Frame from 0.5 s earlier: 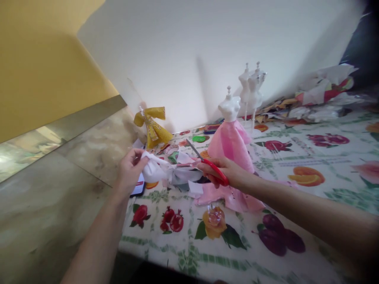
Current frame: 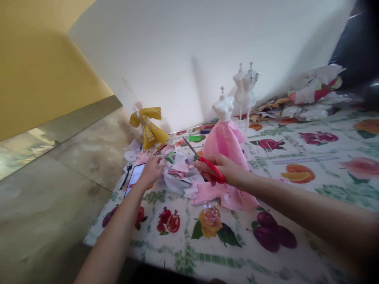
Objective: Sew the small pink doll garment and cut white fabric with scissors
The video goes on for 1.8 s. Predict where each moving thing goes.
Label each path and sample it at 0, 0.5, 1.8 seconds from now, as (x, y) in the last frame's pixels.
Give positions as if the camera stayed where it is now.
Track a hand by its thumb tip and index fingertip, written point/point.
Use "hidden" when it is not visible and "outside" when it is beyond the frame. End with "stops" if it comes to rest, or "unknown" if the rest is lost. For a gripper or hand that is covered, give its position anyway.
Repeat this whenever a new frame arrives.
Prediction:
red-handled scissors: (206, 162) (209, 153) (200, 169)
left hand: (163, 163)/(163, 159) (177, 171)/(177, 165) (179, 184)/(179, 186)
right hand: (194, 165)/(206, 174) (194, 155)/(209, 168) (196, 174)/(208, 177)

